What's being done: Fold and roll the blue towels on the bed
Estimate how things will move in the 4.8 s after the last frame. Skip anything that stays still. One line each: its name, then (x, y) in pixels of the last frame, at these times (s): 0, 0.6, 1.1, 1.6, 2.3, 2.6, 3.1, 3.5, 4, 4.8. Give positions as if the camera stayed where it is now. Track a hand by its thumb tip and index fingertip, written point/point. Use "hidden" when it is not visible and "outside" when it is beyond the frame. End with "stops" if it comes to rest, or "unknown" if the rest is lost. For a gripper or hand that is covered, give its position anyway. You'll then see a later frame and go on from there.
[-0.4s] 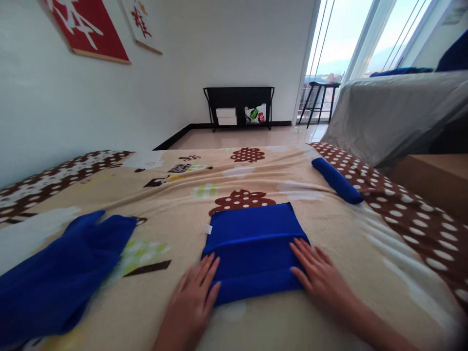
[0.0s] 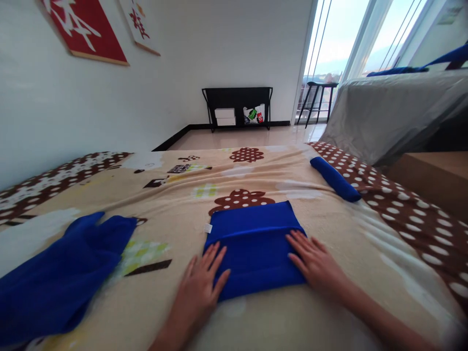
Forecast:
blue towel: (254, 250) (255, 250) (256, 245) (256, 258) (255, 257) (255, 255) (254, 259) stops
left hand: (232, 271)/(233, 247) (204, 269)/(208, 247) (204, 290)/(218, 276) (243, 293)/(253, 268) (234, 276)/(236, 252) (233, 266)/(236, 246) (219, 235)/(223, 222) (209, 219)/(211, 220) (220, 236)/(225, 220) (211, 293)/(220, 277)
right hand: (285, 260)/(281, 240) (306, 251)/(299, 233) (315, 268)/(304, 264) (292, 285)/(277, 264) (286, 268)/(278, 247) (287, 256)/(281, 238) (285, 228)/(278, 216) (289, 215)/(282, 206) (286, 225)/(281, 209) (315, 279)/(297, 265)

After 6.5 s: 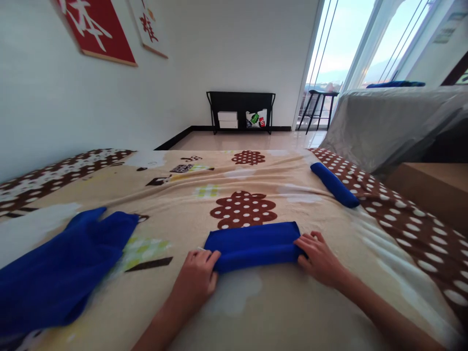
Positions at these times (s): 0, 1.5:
blue towel: (254, 248) (252, 228)
left hand: (208, 270)/(219, 259) (228, 243)/(228, 222)
right hand: (301, 254)/(295, 252) (284, 235)/(277, 215)

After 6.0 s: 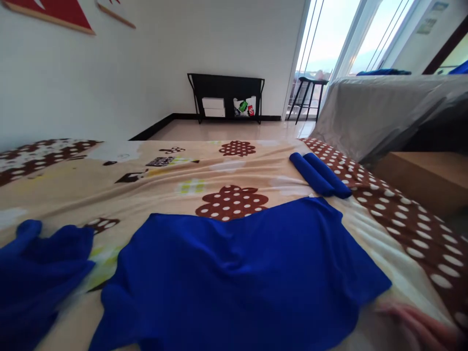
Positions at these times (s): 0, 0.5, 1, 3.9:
blue towel: hidden (247, 274) (239, 284) (238, 293)

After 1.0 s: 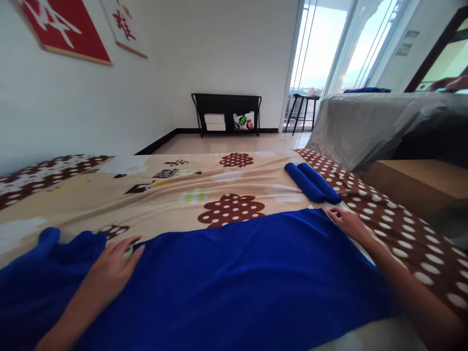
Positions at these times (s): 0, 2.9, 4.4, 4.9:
blue towel: (238, 283) (237, 291) (249, 290) (256, 276)
right hand: (329, 214)/(329, 217) (319, 265)/(312, 242) (337, 349)/(330, 317) unknown

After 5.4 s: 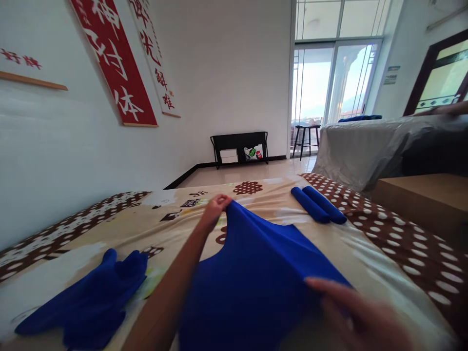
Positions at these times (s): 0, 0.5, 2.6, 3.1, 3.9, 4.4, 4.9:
blue towel: (252, 278) (253, 216) (256, 274) (259, 283) (260, 291) (257, 291) (258, 278)
left hand: (235, 199)/(233, 201) (178, 153)/(173, 150) unknown

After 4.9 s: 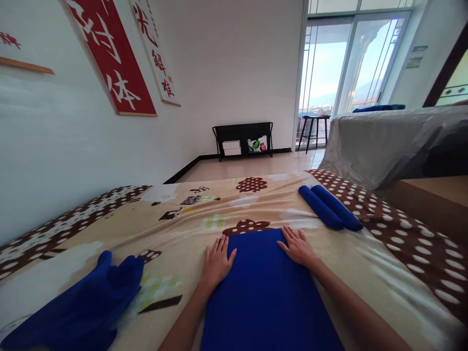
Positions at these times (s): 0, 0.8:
blue towel: (263, 291) (259, 277)
left hand: (234, 249)/(228, 237) (249, 281)/(253, 260)
right hand: (279, 240)/(281, 227) (273, 272)/(270, 249)

